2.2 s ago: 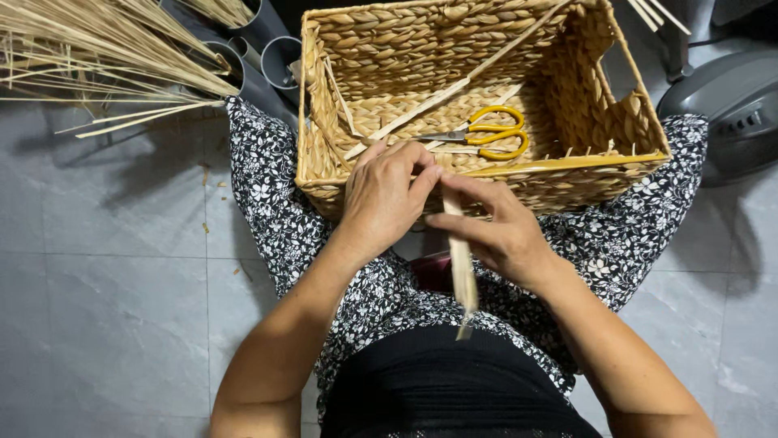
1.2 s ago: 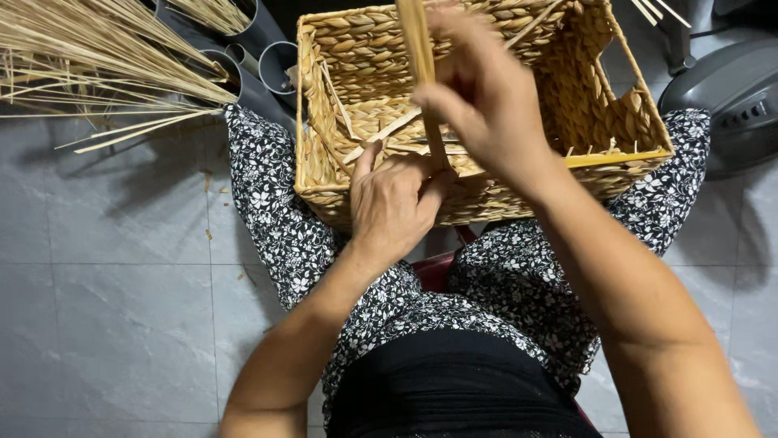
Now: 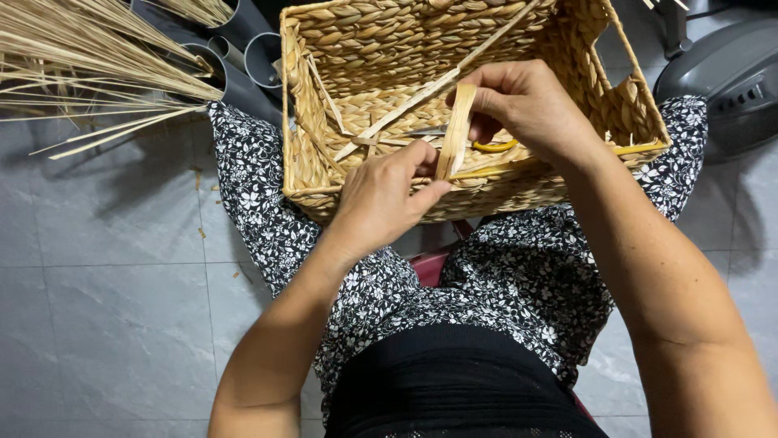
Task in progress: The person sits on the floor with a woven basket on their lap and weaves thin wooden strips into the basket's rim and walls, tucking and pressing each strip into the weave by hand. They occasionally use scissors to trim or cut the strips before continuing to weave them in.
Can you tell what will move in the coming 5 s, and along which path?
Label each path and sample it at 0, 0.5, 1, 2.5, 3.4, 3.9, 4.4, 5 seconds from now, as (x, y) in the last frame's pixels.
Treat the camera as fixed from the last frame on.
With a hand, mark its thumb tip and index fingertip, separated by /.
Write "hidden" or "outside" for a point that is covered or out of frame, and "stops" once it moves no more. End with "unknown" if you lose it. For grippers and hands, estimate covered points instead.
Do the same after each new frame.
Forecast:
flat pale weaving strip: (459, 122) (451, 137) (505, 215) (462, 80) (461, 125) (452, 147) (457, 162) (482, 192)
left hand: (447, 182)/(429, 168) (441, 160)/(432, 166) (447, 157)/(431, 164) (451, 176)/(437, 171) (451, 187)/(435, 167) (453, 176)/(438, 170) stops
right hand: (463, 97)/(453, 107) (491, 177)/(479, 145) (574, 251)/(559, 248) (463, 71)/(446, 53) (469, 95)/(458, 102) (456, 133)/(448, 127) (471, 223)/(476, 217) (496, 214)/(481, 204)

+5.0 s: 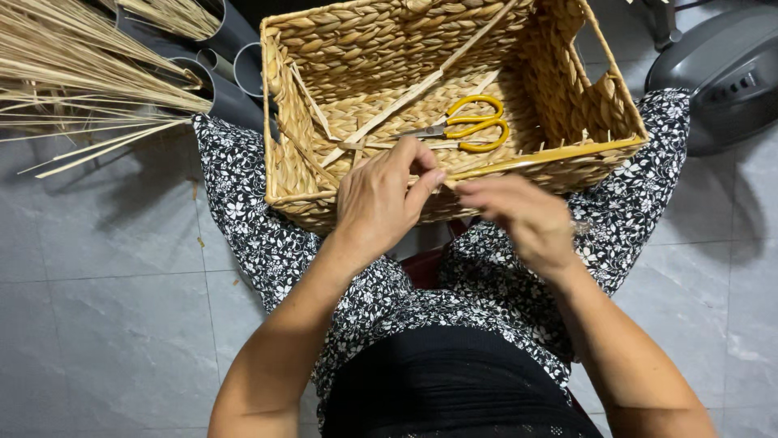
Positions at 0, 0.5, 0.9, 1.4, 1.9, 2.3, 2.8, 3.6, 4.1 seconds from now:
flat pale weaving strip: (468, 192) (484, 170) (481, 101) (471, 138) (468, 137) (459, 150) (473, 148) (466, 177) (465, 196)
left hand: (442, 175)/(426, 168) (448, 186)/(443, 170) (457, 169)/(449, 162) (469, 180)/(451, 168) (466, 188)/(447, 169) (455, 190)/(444, 169) (454, 169)/(442, 170) (457, 164)/(441, 169) (457, 162)/(442, 163)
right hand: (484, 214)/(468, 205) (516, 161)/(508, 148) (487, 95)/(471, 73) (483, 110)/(471, 109) (479, 108)/(469, 108) (462, 129)/(454, 127) (478, 191)/(479, 176) (476, 215)/(481, 214) (467, 211)/(468, 206)

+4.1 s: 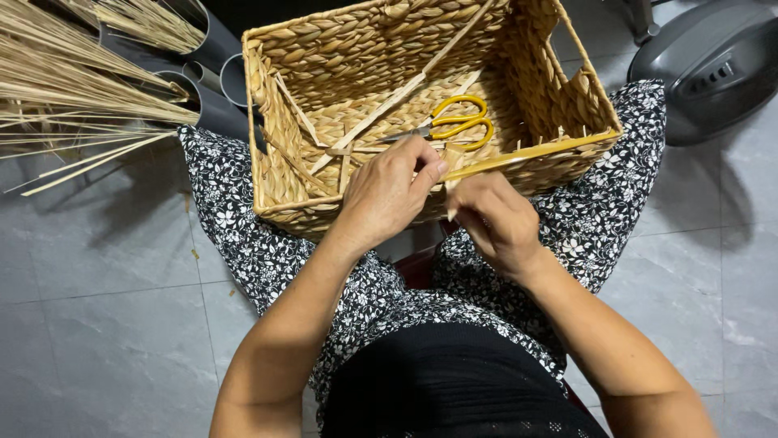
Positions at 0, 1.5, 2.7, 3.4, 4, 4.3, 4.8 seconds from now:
flat pale weaving strip: (452, 195) (481, 113) (441, 144) (441, 126) (489, 191) (489, 191) (447, 165)
thin strip offcut: hidden hidden hidden hidden (503, 108) (499, 129) (489, 153)
left hand: (442, 162)/(428, 164) (453, 131)/(452, 131) (429, 128)/(429, 133) (441, 105)/(438, 114) (497, 124)/(488, 125) (475, 144)/(482, 127) (452, 178)/(450, 165)
right hand: (456, 209)/(455, 204) (478, 131)/(481, 116) (536, 173)/(552, 133) (536, 157)/(541, 123) (506, 163)/(503, 138) (494, 162)/(489, 160) (503, 175)/(509, 179)

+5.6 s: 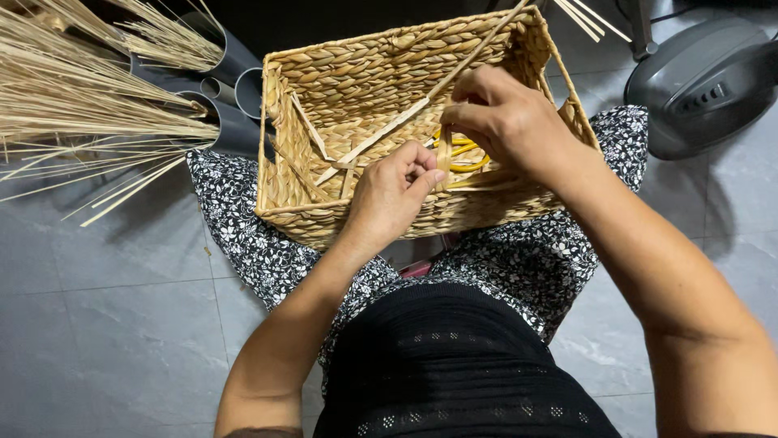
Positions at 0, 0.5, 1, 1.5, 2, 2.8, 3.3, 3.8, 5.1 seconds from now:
flat pale weaving strip: (445, 148) (449, 161) (442, 166) (442, 164) (442, 166) (442, 165) (442, 166) (442, 165) (448, 206)
left hand: (443, 174)/(433, 169) (447, 197)/(433, 186) (443, 204)/(426, 176) (447, 201)/(433, 186) (443, 201)/(441, 185) (445, 201)/(432, 182) (439, 203)/(427, 186) (441, 203)/(428, 178) (437, 192)/(428, 190)
right hand: (455, 124)/(447, 111) (454, 151)/(445, 144) (443, 153)/(439, 154) (441, 153)/(441, 154) (445, 153)/(444, 154) (443, 150)/(441, 151) (442, 148)/(441, 148) (442, 148)/(441, 147) (462, 237)/(457, 231)

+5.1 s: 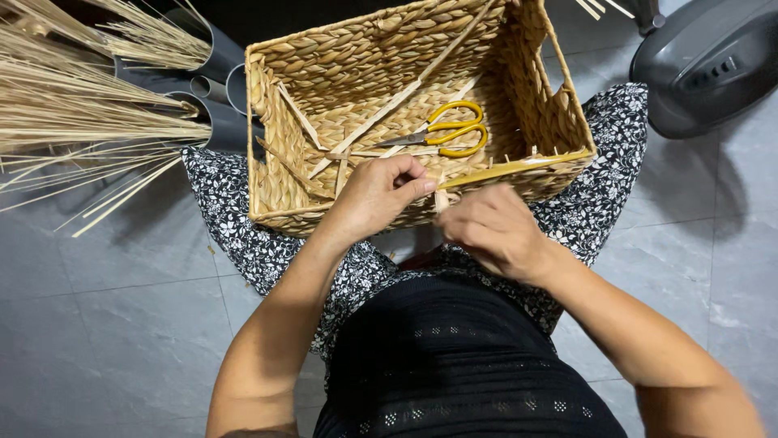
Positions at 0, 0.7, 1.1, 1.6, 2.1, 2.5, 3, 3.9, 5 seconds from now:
yellow-handled scissors: (440, 133) (440, 133) (440, 133) (440, 133) (440, 133) (440, 133) (427, 120) (421, 132) (546, 243)
flat pale weaving strip: (441, 201) (482, 215) (464, 231) (428, 153) (444, 187) (434, 217) (456, 241) (467, 226) (454, 238)
left hand: (432, 185)/(424, 183) (438, 196)/(438, 182) (436, 192)/(438, 180) (436, 183)/(430, 178) (435, 189)/(432, 184) (435, 194)/(438, 188) (454, 210)/(459, 203) (461, 193)/(463, 189) (466, 194)/(462, 188)
right hand: (459, 230)/(453, 224) (490, 226)/(479, 218) (481, 248)/(462, 237) (461, 188)/(468, 158) (478, 204)/(490, 197) (488, 25)/(480, 28) (455, 162)/(426, 124) (443, 143)/(433, 104) (529, 261)/(548, 221)

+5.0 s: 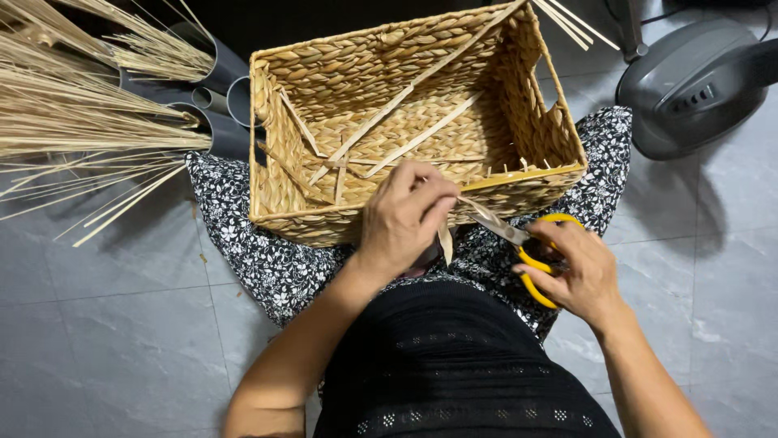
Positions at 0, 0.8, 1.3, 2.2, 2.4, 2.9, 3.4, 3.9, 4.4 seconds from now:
woven rectangular basket: (411, 128) (405, 128) (405, 128) (411, 134) (408, 132) (415, 118) (410, 127) (395, 127) (400, 127)
yellow-handled scissors: (530, 246) (485, 233) (513, 83) outside outside outside outside hidden hidden
flat pale weaving strip: (445, 241) (446, 212) (446, 212) (446, 212) (446, 212) (446, 212) (446, 212) (446, 212) (456, 210)
thin strip offcut: (477, 207) (418, 169) hidden hidden hidden hidden hidden hidden hidden
left hand: (456, 202)/(452, 196) (417, 168)/(417, 163) (224, 169)/(180, 145) (263, 173)/(264, 165) (262, 169)/(262, 161) (276, 169)/(289, 158) (237, 166)/(265, 166) (360, 178)/(356, 143) (419, 184)/(428, 158)
right hand: (516, 266)/(532, 228) (480, 251)/(495, 211) (504, 105)/(520, 53) outside outside (650, 74)/(624, 64) (598, 158)/(570, 139) (505, 189)/(496, 168) (445, 212)/(437, 200)

